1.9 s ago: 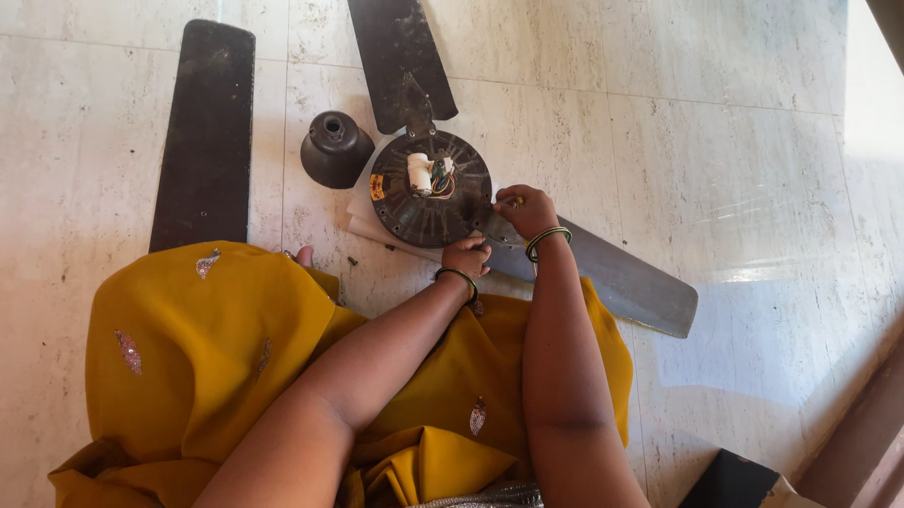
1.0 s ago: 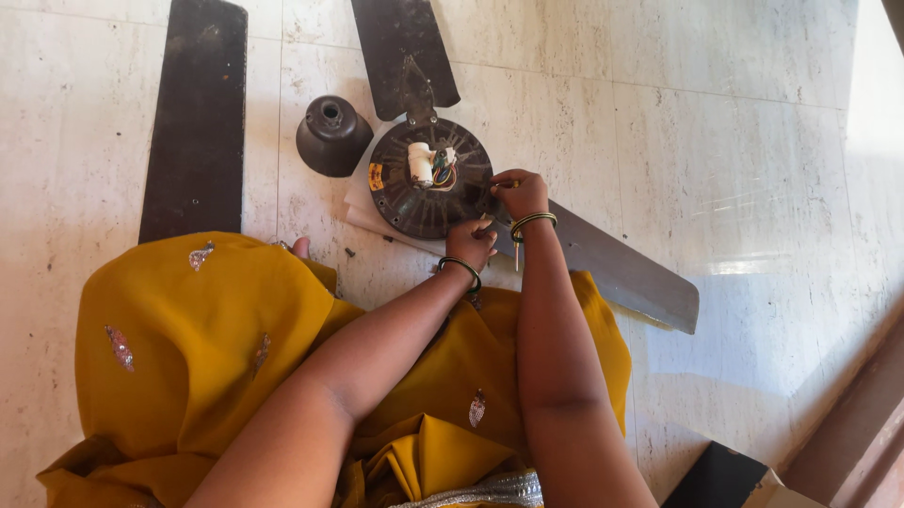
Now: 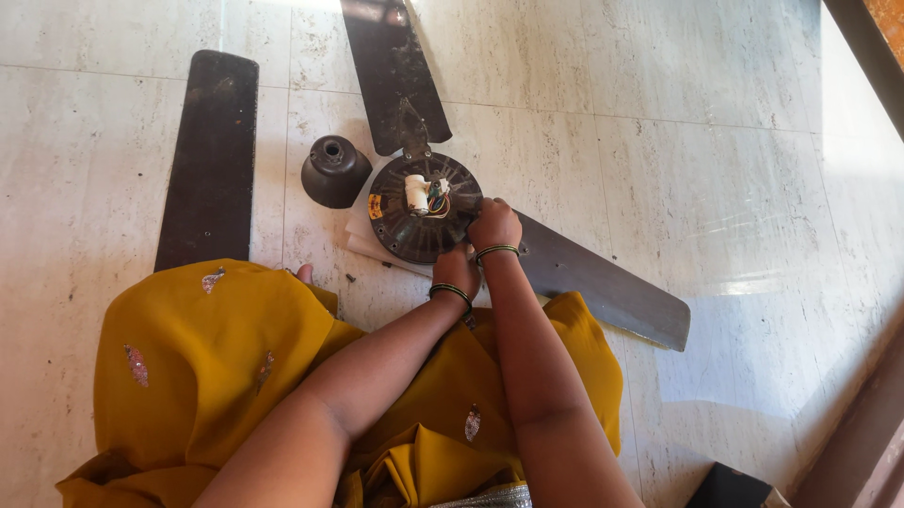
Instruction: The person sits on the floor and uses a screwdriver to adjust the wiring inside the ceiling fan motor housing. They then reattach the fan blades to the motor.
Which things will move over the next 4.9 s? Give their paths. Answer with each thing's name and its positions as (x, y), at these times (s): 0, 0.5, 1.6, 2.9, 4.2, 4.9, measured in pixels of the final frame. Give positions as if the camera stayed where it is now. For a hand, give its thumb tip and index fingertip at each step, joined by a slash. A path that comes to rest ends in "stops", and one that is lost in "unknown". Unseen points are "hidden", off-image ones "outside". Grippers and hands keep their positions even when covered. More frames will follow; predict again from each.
yellow-handled screwdriver: (496, 263) (494, 261) (548, 209) (501, 196) stops
left hand: (470, 259)/(471, 252) (475, 224)/(475, 221) (483, 214)/(480, 211) stops
right hand: (481, 216)/(481, 215) (481, 218)/(484, 216) (573, 190)/(579, 185) (505, 180)/(507, 176) (496, 183)/(502, 179) (509, 196)/(500, 176)

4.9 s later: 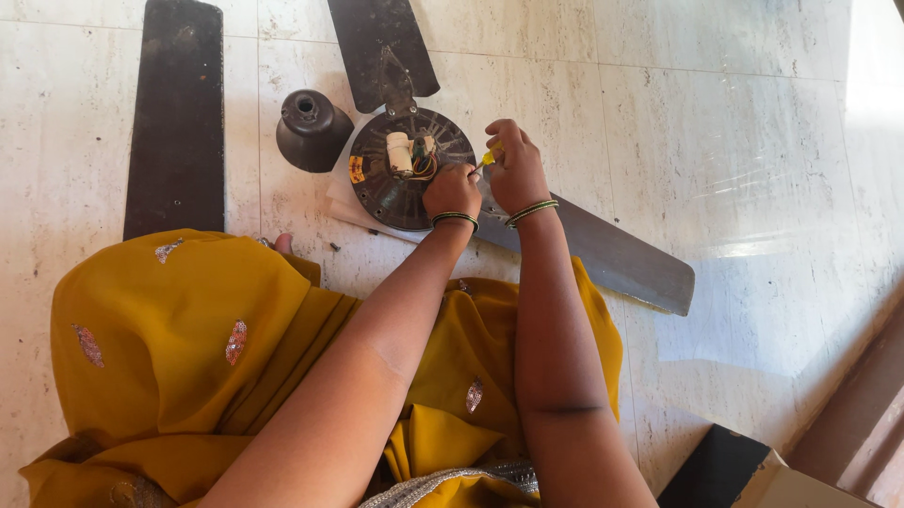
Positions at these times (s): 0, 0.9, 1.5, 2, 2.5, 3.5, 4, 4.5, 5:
left hand: (474, 174)/(472, 171) (473, 175)/(471, 169) (479, 171)/(479, 165) (481, 167)/(478, 167) (489, 150)/(491, 143) (494, 160)/(493, 143) (488, 152)/(497, 139) stops
right hand: (502, 151)/(492, 129) (498, 143)/(496, 124) (479, 136)/(503, 138) (507, 144)/(506, 130) (494, 139)/(513, 141) (498, 129)/(511, 132) (508, 145)/(500, 133) (487, 141)/(502, 137) (503, 147)/(496, 134)

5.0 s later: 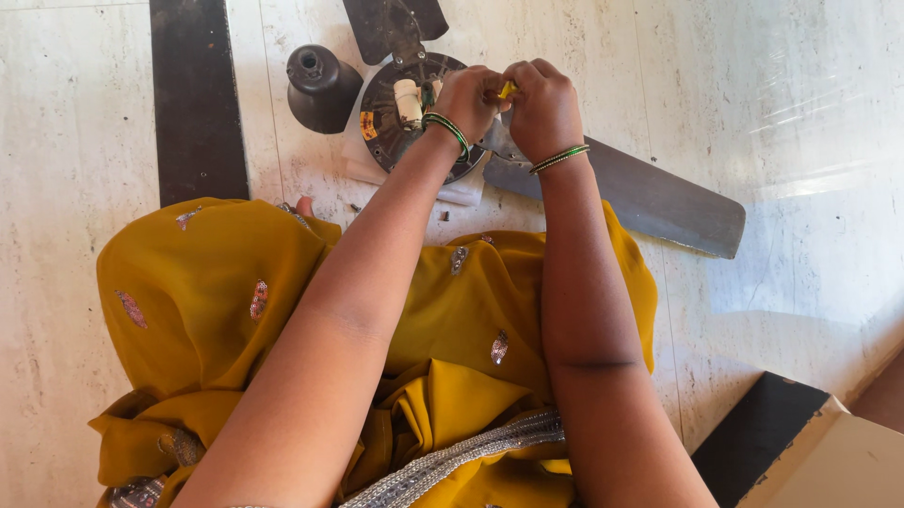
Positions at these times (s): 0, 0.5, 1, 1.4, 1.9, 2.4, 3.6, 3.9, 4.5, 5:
yellow-handled screwdriver: (506, 92) (507, 96) (513, 99) (508, 107) (512, 109) (515, 103) (519, 106) (509, 108) (515, 107) (520, 105)
left hand: (506, 99)/(511, 84) (511, 103)/(517, 77) (513, 107)/(514, 94) (469, 173)/(470, 166) (464, 192)/(462, 185) (465, 197)/(463, 192) (470, 201)/(467, 196) stops
right hand: (518, 92)/(509, 78) (515, 80)/(528, 81) (530, 98)/(515, 86) (505, 96)/(518, 90) (514, 79)/(525, 77) (527, 91)/(525, 74) (527, 83)/(532, 74) (519, 96)/(517, 81) (525, 90)/(535, 83) (532, 97)/(527, 77)

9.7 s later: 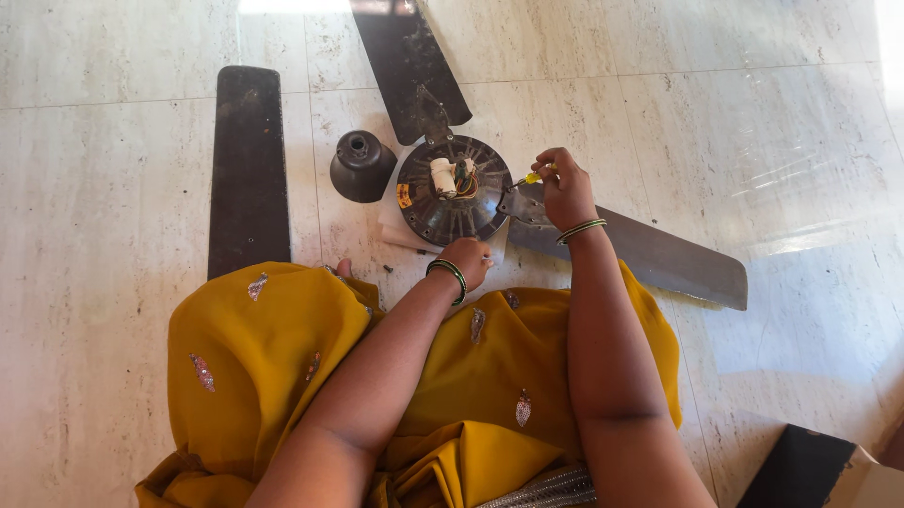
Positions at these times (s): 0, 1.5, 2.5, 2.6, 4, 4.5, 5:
yellow-handled screwdriver: (531, 178) (529, 177) (534, 180) (533, 181) (539, 178) (534, 179) (569, 170)
left hand: (490, 263)/(487, 259) (494, 268)/(489, 264) (494, 267)/(489, 263) (494, 266)/(489, 264) (491, 265)/(486, 262) (491, 265)/(486, 261) (457, 252)/(445, 251)
right hand: (543, 168)/(542, 159) (536, 175)/(538, 152) (546, 171)/(545, 159) (545, 172)/(546, 159) (547, 178)/(547, 155) (546, 175)/(541, 161) (583, 173)/(591, 154)

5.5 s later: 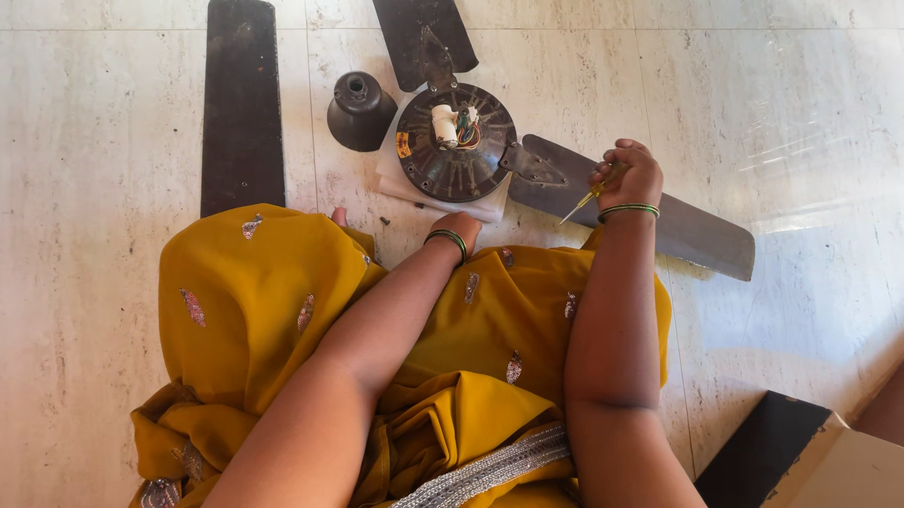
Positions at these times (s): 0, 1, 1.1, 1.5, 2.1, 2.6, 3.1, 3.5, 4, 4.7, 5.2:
yellow-handled screwdriver: (592, 195) (501, 191) (503, 191) (512, 189) (567, 199) (548, 190) (538, 165) (531, 166) (520, 171) stops
dark fan blade with bracket: (638, 213) (638, 213) (638, 213) (638, 213) (635, 220) (632, 219) (638, 182) (638, 176) (638, 192) (626, 217) (633, 227)
small dark screw: (476, 223) (483, 195) (485, 196) (495, 199) (537, 171) (516, 168) (513, 174) (511, 179) hidden hidden hidden
left hand: (465, 236)/(472, 235) (483, 200)/(481, 198) (484, 200)/(480, 195) (494, 205)/(491, 199) (523, 210)/(523, 217) (525, 202)/(526, 202) (539, 202)/(539, 199) (546, 203)/(543, 197) (536, 208)/(537, 204) (528, 215)/(530, 210) (523, 212)/(527, 210)
right hand: (621, 153)/(626, 142) (488, 201)/(491, 192) (490, 203)/(494, 194) (500, 201)/(502, 194) (544, 169)/(548, 164) (520, 171)/(522, 166) (519, 173)/(520, 166) (516, 176)/(517, 171) (507, 181)/(511, 175) stops

